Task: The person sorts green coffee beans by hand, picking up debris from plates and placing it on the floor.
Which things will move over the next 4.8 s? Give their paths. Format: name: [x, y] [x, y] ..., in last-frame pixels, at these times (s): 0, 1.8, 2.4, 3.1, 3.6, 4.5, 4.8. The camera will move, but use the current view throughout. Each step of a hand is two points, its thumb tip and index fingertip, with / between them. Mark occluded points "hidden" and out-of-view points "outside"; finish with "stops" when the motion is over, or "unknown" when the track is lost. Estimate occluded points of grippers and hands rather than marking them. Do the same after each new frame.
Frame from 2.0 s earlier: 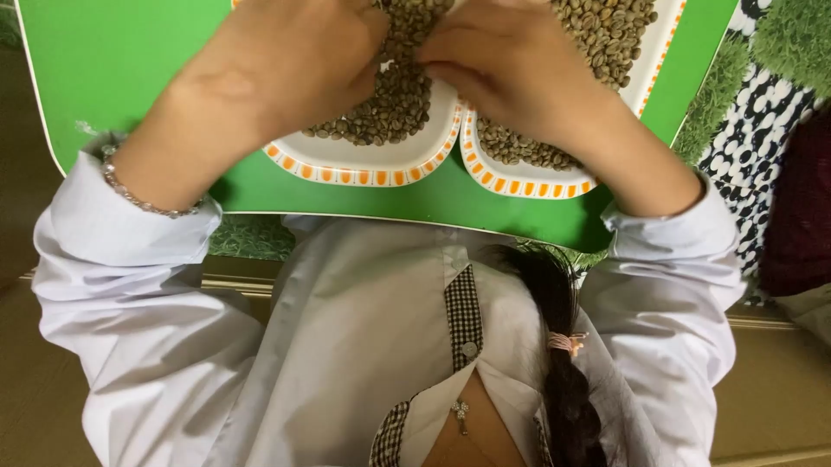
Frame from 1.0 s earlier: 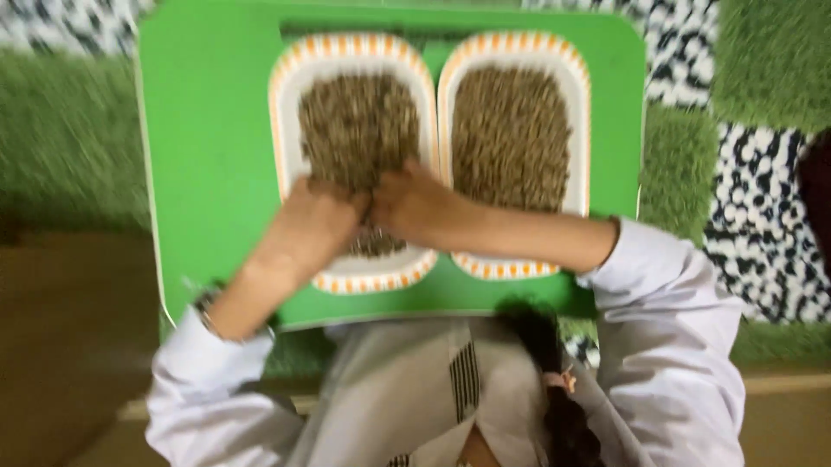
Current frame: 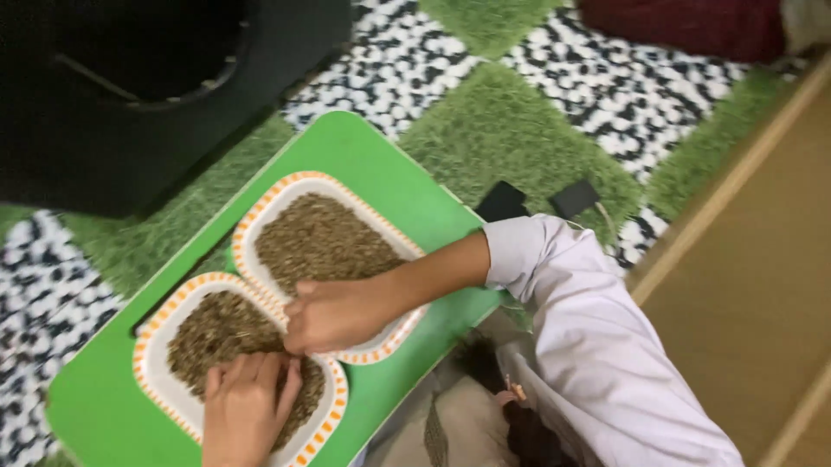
left hand: [292, 365]/[280, 372] [281, 367]/[274, 372] [269, 405]/[248, 387] [278, 425]/[269, 420] [272, 425]/[272, 426] [268, 386]/[254, 375] [271, 371]/[267, 372]
right hand: [314, 353]/[314, 347] [304, 360]/[297, 358] [309, 395]/[309, 381] [290, 425]/[286, 409] [298, 366]/[299, 354] [314, 375]/[307, 364] [321, 374]/[316, 366]

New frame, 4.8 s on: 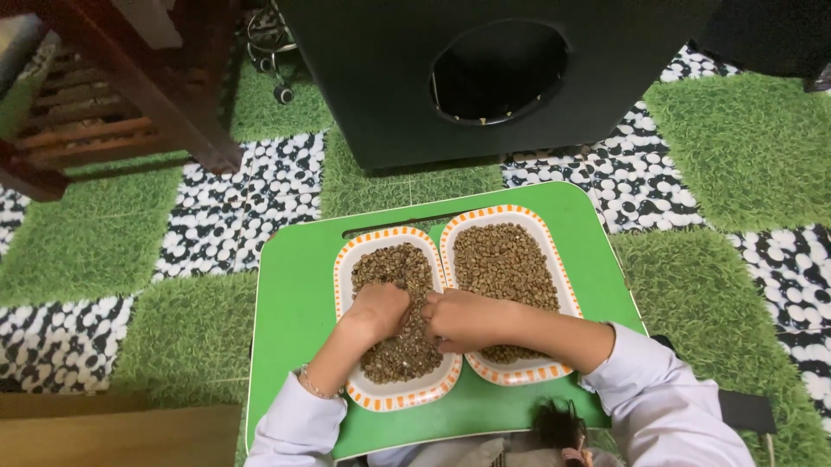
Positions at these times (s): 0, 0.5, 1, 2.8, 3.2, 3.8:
right hand: [442, 349]/[440, 341] [441, 344]/[446, 340] [442, 343]/[448, 337] [435, 342]/[441, 337] [518, 290]/[505, 284] [446, 336]/[434, 321]

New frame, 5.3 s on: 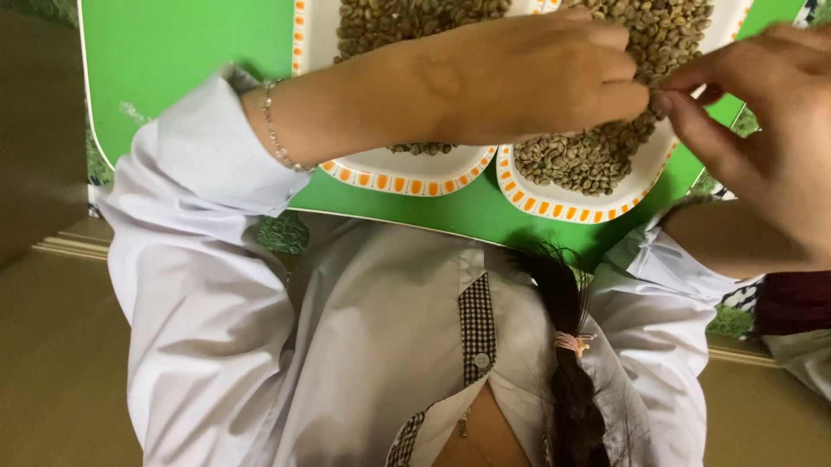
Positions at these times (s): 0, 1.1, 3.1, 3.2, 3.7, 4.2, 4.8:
left hand: [593, 111]/[592, 102] [410, 40]/[424, 45] outside outside [371, 46]/[366, 49] [448, 83]/[441, 84] [344, 56]/[359, 25]
right hand: [674, 100]/[676, 85] [447, 148]/[441, 132] [457, 145]/[434, 112] [468, 144]/[434, 117] [442, 122]/[443, 125] [493, 109]/[470, 103] [462, 148]/[460, 142]

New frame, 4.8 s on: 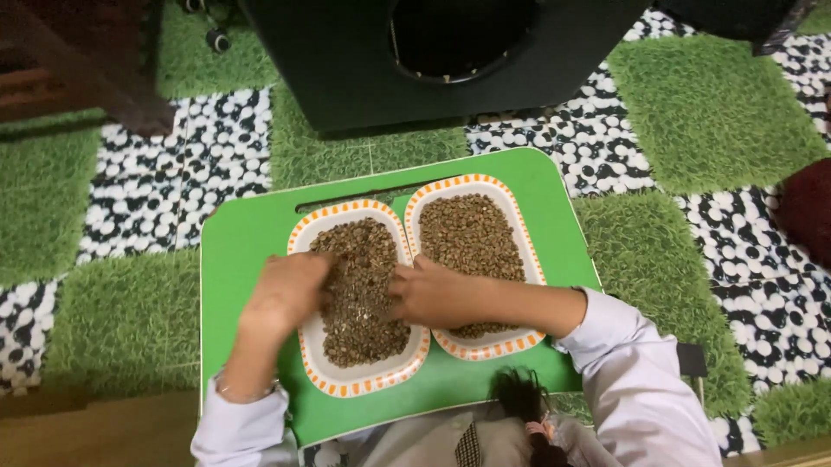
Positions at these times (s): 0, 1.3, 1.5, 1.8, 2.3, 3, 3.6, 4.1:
left hand: [319, 298]/[324, 278] [396, 279]/[389, 281] [411, 273]/[396, 258] [342, 288]/[332, 275] [347, 277]/[349, 272] [350, 267]/[348, 265] [369, 260]/[375, 254] [367, 273]/[366, 274]
right hand: [407, 316]/[405, 313] [447, 247]/[434, 239] [480, 263]/[458, 239] [416, 283]/[406, 270] [401, 279]/[394, 274] [399, 288]/[391, 283] [423, 269]/[410, 255] [400, 294]/[394, 288]

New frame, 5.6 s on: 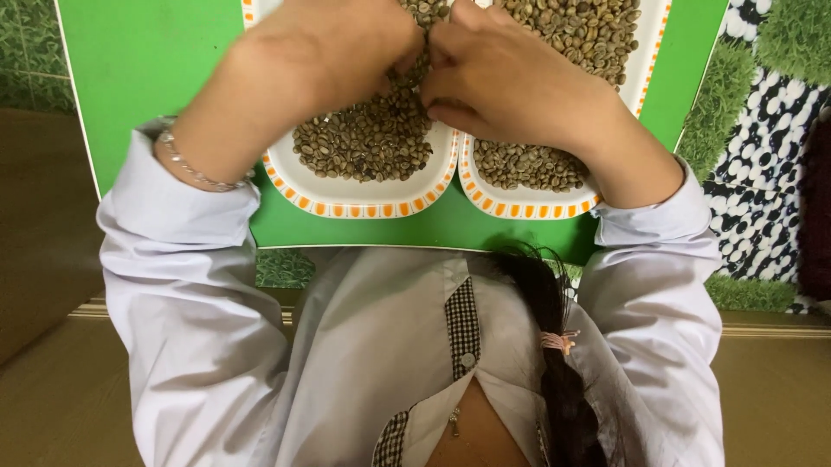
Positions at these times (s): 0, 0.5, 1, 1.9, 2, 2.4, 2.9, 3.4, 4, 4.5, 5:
left hand: [379, 75]/[389, 72] [425, 56]/[417, 52] unknown
right hand: [435, 111]/[433, 101] [532, 69]/[521, 49] [491, 88]/[467, 53] [417, 124]/[412, 117] [419, 121]/[413, 114] [416, 133]/[422, 119] [413, 135]/[430, 121] [414, 149]/[432, 125] [424, 121]/[438, 113] [537, 118]/[536, 112] [538, 98]/[522, 100]

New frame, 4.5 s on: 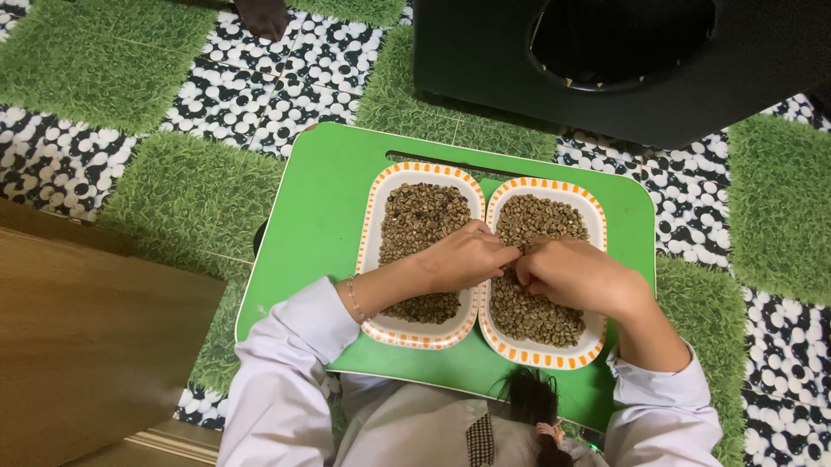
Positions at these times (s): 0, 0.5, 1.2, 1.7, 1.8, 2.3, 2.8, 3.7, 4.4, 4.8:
left hand: [498, 268]/[512, 255] [494, 271]/[500, 261] [489, 271]/[490, 270] [492, 267]/[495, 266] [491, 270]/[495, 266] [469, 235]/[465, 229] [410, 253]/[411, 225] [400, 238]/[406, 237] [408, 238]/[419, 231] [415, 240]/[424, 234]
right hand: [533, 289]/[533, 286] [533, 277]/[523, 278] [518, 286]/[518, 286] [512, 287]/[513, 278] [509, 292]/[512, 279] [519, 285]/[515, 271] [539, 258]/[536, 244] [472, 272]/[468, 248] [468, 268]/[465, 265] [473, 261]/[460, 257]

